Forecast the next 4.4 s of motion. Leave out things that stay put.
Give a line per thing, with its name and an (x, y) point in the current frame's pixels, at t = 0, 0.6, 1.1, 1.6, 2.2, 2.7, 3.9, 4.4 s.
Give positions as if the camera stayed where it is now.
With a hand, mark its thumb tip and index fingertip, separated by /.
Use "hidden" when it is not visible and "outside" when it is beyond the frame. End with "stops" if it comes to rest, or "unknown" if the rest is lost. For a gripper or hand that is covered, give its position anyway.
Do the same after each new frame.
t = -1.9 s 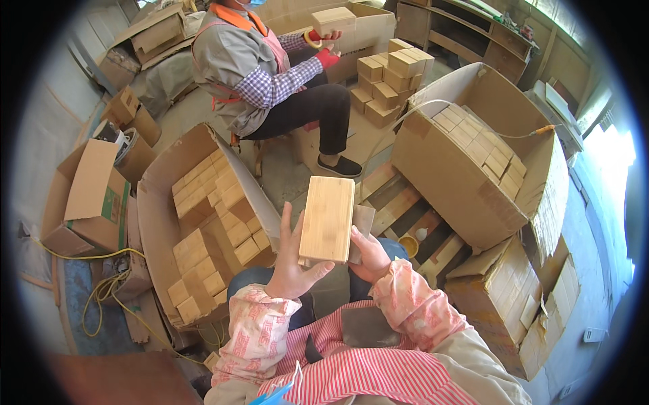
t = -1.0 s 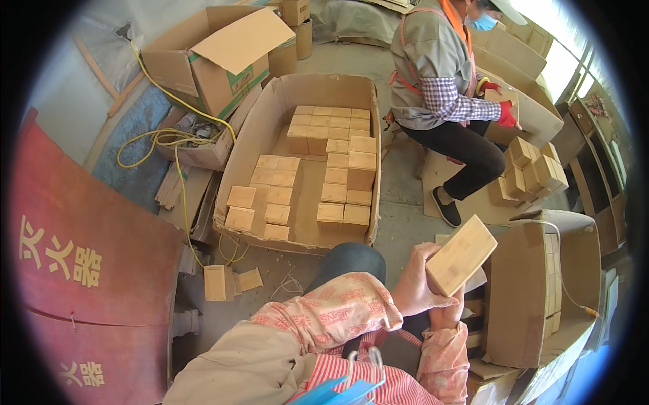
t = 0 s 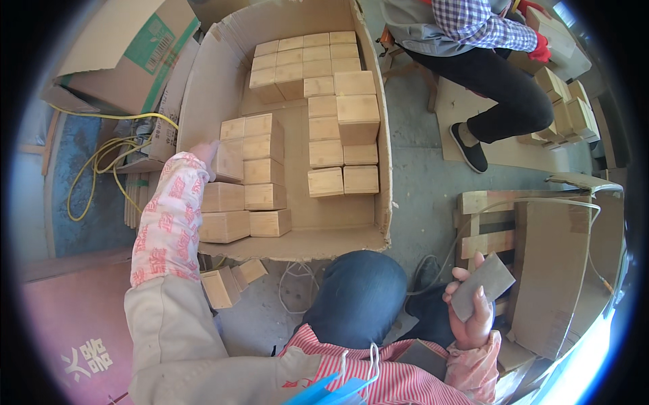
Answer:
wooden box: (228, 162) (218, 164) (210, 166) stops
wooden box: (358, 116) (358, 116) (363, 117) (384, 153) (512, 315) (496, 313) (467, 323) (452, 332)
folded gray sandpaper: (483, 287) (470, 294) (452, 299) (441, 268) (468, 257) (464, 262) (470, 261) (480, 281)
left hand: (210, 179)/(216, 147) (244, 155)/(240, 138) (348, 140)/(354, 97) (361, 163)/(327, 102) (454, 319)/(479, 299) (440, 265)/(447, 253) (442, 245)/(461, 258) (452, 283)/(457, 257)
right hand: (480, 288)/(476, 255) (472, 294)/(463, 259) (465, 298)/(454, 262) (452, 287)/(442, 262) (490, 291)/(474, 258) (467, 325)/(498, 255) (481, 311)/(484, 266) (478, 361)/(500, 284)

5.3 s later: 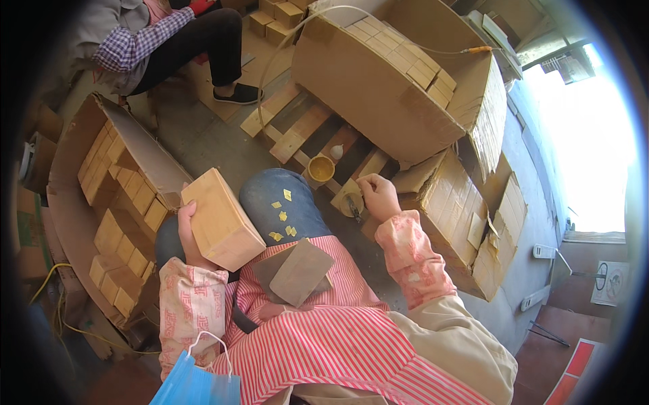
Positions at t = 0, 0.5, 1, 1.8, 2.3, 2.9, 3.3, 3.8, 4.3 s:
wooden box: (223, 220) (222, 220) (231, 215) (239, 205) stops
small metal putty scraper: (353, 207) (355, 205) (327, 198) (238, 236) (244, 230) (240, 235) (244, 228) (249, 245) (271, 235)
left hand: (190, 202)/(200, 181) (189, 203)/(196, 184) (200, 198)/(210, 183) (207, 189)/(211, 174) (206, 189)/(209, 174) (206, 189)/(210, 175) (206, 188)/(210, 174) (207, 190)/(213, 177) (207, 190)/(216, 178)
right hand: (359, 183)/(358, 184) (353, 206)/(361, 201) (335, 204)/(337, 194) (253, 251)/(228, 239) (258, 247)/(229, 235) (251, 247)/(224, 237) (261, 240)/(233, 228) (268, 261)/(236, 252) (284, 248)/(264, 233)

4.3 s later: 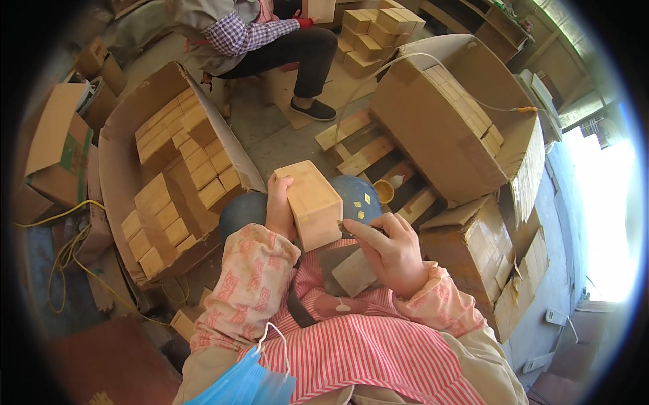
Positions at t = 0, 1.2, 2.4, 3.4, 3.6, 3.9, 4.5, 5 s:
wooden box: (309, 204) (306, 204) (306, 206) (318, 199) (319, 198) (310, 188) (308, 194) (309, 201)
dark square sanding pad: (336, 263) (336, 263) (336, 263) (349, 269) (356, 232) (326, 211) (333, 210) (375, 263)
small metal putty scraper: (353, 226) (369, 215) hidden hidden hidden hidden hidden hidden
left hand: (288, 179)/(295, 173) (285, 180)/(294, 173) (282, 179)/(300, 177) (291, 175)/(296, 166) (295, 176)/(297, 164) (297, 178)/(297, 164) (296, 182)/(292, 166) (288, 180)/(287, 158)
right hand: (360, 240)/(351, 221) (354, 220)/(360, 214) (381, 257)/(377, 242) (361, 273)/(357, 255) (371, 233)/(366, 213) (315, 220)/(320, 194) (311, 230)/(324, 203) (365, 252)/(368, 219)

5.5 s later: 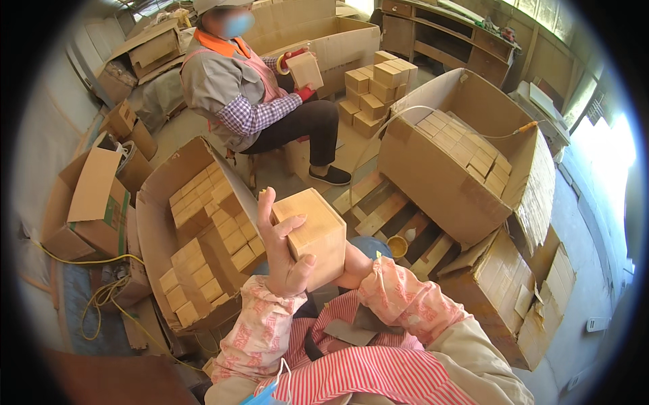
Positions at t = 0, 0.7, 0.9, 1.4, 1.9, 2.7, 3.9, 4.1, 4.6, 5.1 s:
wooden box: (310, 237) (325, 230) (321, 228) (321, 238) (314, 242) (340, 251) (157, 239) (167, 249) stops
left hand: (314, 255)/(295, 212) (331, 253)/(293, 204) (329, 256)/(292, 207) (315, 276)/(282, 223) (310, 283)/(275, 239) (354, 288)/(312, 235) (166, 270)/(156, 250) (170, 278)/(164, 261) (178, 271)/(176, 261) (227, 210)/(218, 186)
right hand: (325, 227)/(299, 230) (338, 223)/(309, 224) (339, 225)/(317, 222) (332, 256)/(331, 212) (333, 260)/(332, 213) (362, 219)/(333, 213) (347, 221)/(321, 235) (344, 222)/(320, 237) (342, 224)/(319, 240) (339, 229)/(316, 245)

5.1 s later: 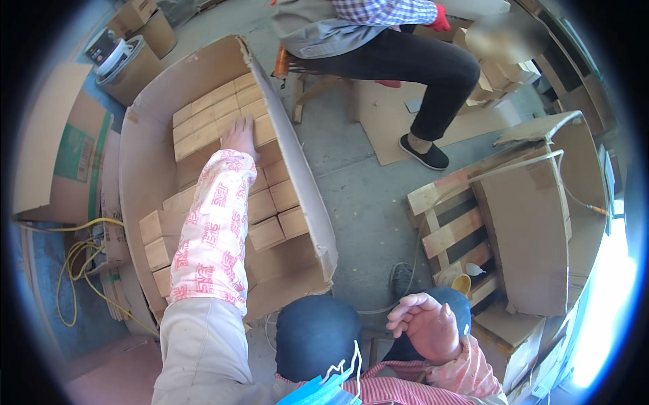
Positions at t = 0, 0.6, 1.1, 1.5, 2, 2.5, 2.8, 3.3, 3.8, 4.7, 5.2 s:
wooden box: (262, 135) (256, 226) outside outside (413, 400) (418, 396) (426, 390) (445, 385) (437, 383) (420, 379) (413, 377)
small metal putty scraper: hidden hidden hidden hidden hidden hidden (468, 330) (445, 305) (456, 281) (479, 304) (459, 348)
left hand: (254, 155)/(248, 116) (254, 212)/(210, 134) outside/(483, 300) (442, 396)/(466, 306) (420, 383)/(433, 332) (420, 383)/(427, 330) (418, 377)/(425, 325) (431, 379)/(426, 325) (425, 376)/(426, 326) (423, 370)/(424, 323) (416, 368)/(425, 324)
right hand: (450, 306)/(403, 301) (443, 315)/(412, 308) (436, 404)/(485, 331) (429, 396)/(466, 328) (447, 371)/(446, 357) (434, 344)/(445, 333) (479, 312)/(478, 311) (445, 308)/(451, 304) (456, 286)/(459, 282) (479, 309)/(479, 307) (459, 355)/(465, 352)

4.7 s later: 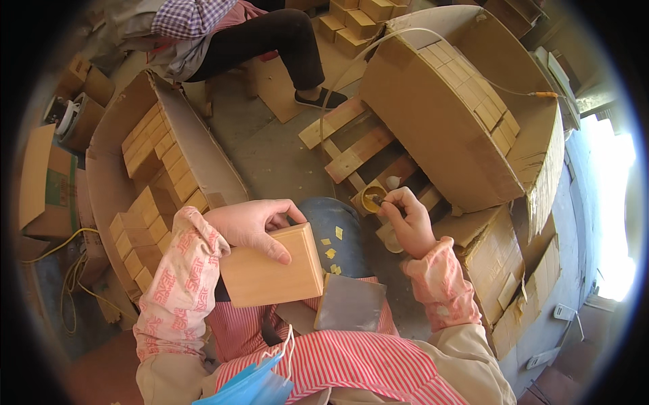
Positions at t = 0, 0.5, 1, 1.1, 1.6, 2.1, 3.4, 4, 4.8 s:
small metal putty scraper: (380, 201) (327, 235) (326, 237) (327, 234) (327, 234) (326, 231) (328, 232) (371, 199) (380, 196)
right hand: (382, 206)/(383, 206) (334, 245)/(322, 232) (334, 249)/(318, 236) (333, 248)/(318, 234) (336, 254)/(317, 236) (339, 251)/(316, 230) (338, 248)/(326, 232) (374, 213)/(370, 201) (365, 231)/(367, 223)

